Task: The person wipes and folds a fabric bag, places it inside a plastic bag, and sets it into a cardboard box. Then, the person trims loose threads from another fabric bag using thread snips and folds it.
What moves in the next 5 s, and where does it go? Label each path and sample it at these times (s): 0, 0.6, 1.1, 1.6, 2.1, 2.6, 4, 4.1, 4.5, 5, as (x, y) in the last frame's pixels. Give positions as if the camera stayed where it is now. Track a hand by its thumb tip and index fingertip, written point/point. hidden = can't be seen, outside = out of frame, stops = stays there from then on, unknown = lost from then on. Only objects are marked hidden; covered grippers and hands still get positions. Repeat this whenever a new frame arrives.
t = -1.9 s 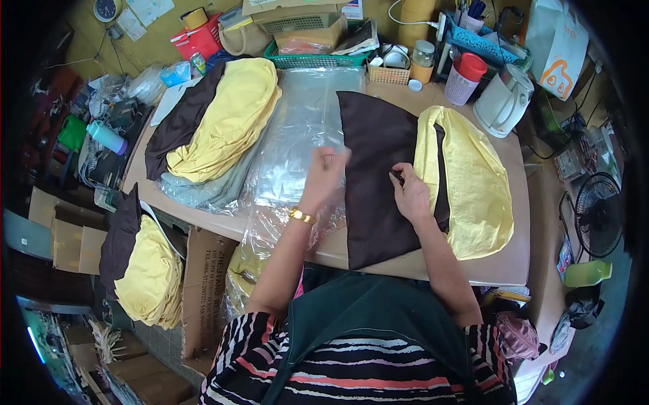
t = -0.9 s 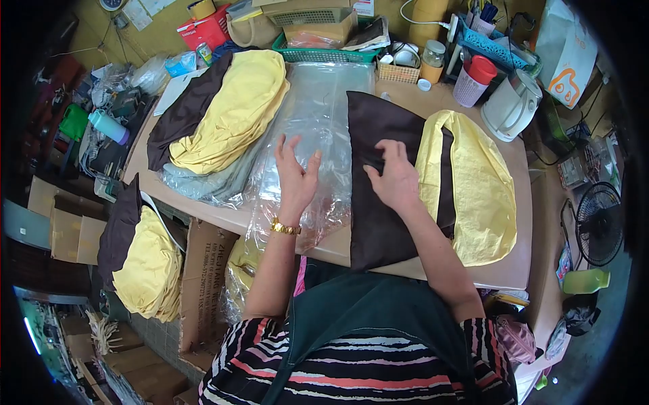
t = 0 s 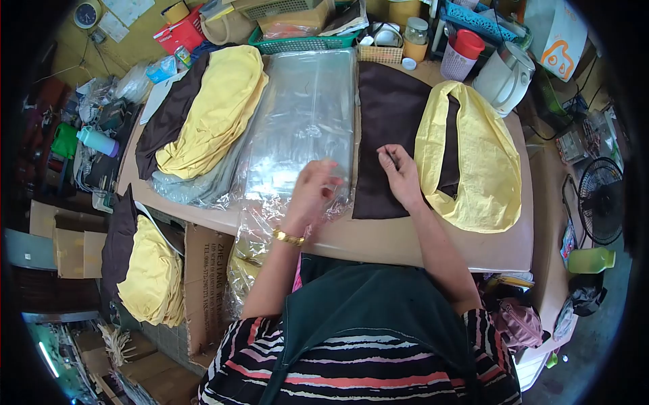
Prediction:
yellow and dark brown fabric bag: (428, 152) (428, 152) (424, 154) (421, 156) (419, 157) (420, 159) (412, 159) (413, 158) (404, 154) (403, 156)
black thread snips: (390, 157) (385, 167) (378, 187) (361, 194) (368, 191) (385, 174) (348, 194) (349, 196) (352, 186) (340, 186)
left hand: (332, 164)/(335, 171) (342, 196)/(341, 207) (340, 194)/(347, 201) (344, 199)/(350, 207) (343, 201)/(348, 204) (326, 192)/(322, 182) (333, 187)/(340, 196) (334, 189)/(340, 199) (313, 177)/(325, 188) (324, 182)/(333, 189)
right hand: (381, 152)/(381, 151) (376, 166)/(378, 157) (377, 193)/(381, 174) (371, 202)/(377, 193) (362, 201)/(366, 188) (362, 179)/(365, 176) (362, 204)/(357, 188) (364, 206)/(362, 192) (365, 199)/(361, 176) (359, 199)/(352, 178)

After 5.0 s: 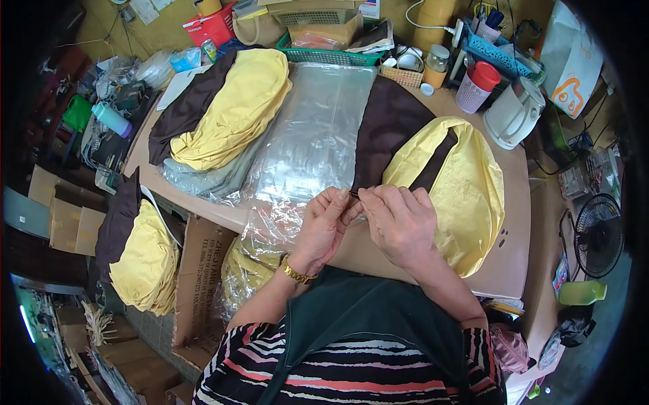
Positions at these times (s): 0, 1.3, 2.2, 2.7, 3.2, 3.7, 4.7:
yellow and dark brown fabric bag: (414, 176) (375, 122) (374, 172) (385, 193) (388, 197) (395, 194) (405, 192)
black thread snips: (356, 195) (511, 128) (483, 153) (470, 163) stops
left hand: (339, 191)/(347, 199) (457, 233)/(449, 217) (422, 267)/(417, 259) (397, 190)/(395, 160) (275, 139)/(271, 143) (384, 200)/(385, 180) (414, 192)/(408, 187)
right hand: (372, 210)/(368, 190) (501, 118)/(504, 121) (472, 166)/(468, 154) (453, 227)/(455, 213) (461, 228)/(465, 220) (469, 223)/(473, 214) (467, 224)/(473, 215)

